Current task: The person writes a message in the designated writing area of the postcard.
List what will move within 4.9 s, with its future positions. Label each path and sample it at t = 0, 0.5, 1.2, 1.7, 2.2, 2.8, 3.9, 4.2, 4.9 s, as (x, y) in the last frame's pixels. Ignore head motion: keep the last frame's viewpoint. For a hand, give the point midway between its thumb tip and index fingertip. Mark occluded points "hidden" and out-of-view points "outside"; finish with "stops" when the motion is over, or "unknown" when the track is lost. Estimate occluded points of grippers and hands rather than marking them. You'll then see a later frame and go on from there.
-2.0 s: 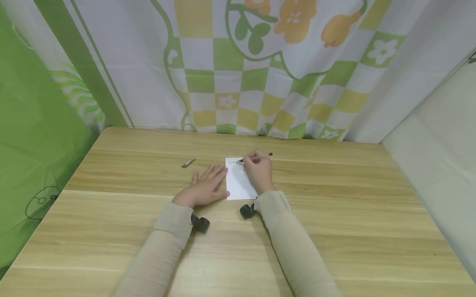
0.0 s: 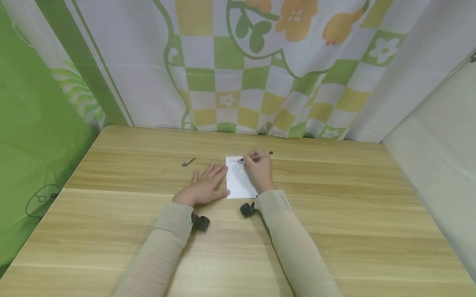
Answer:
clear pen with black grip: (254, 157) (254, 156) (255, 157) (258, 156) (261, 158) (271, 166) stops
right hand: (249, 158) (249, 158) (249, 158) (251, 156) (254, 155) (265, 163) stops

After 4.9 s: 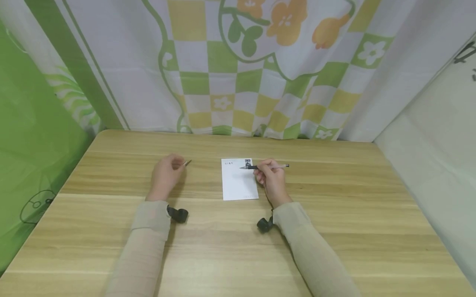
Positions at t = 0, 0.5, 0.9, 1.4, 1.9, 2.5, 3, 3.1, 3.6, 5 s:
clear pen with black grip: (264, 167) (264, 167) (264, 168) (264, 167) (264, 167) (264, 167) (263, 167) (262, 167) (259, 168) (254, 170)
pen cap: (186, 164) (186, 164) (187, 164) (188, 164) (192, 164) (207, 163) (219, 168) (221, 168) (226, 172) (232, 174)
left hand: (187, 162) (187, 165) (187, 165) (190, 166) (192, 164) (207, 165) (219, 170) (220, 171) (226, 174) (231, 175)
right hand: (261, 165) (261, 165) (261, 165) (260, 165) (260, 165) (261, 165) (260, 165) (259, 165) (257, 167) (251, 169)

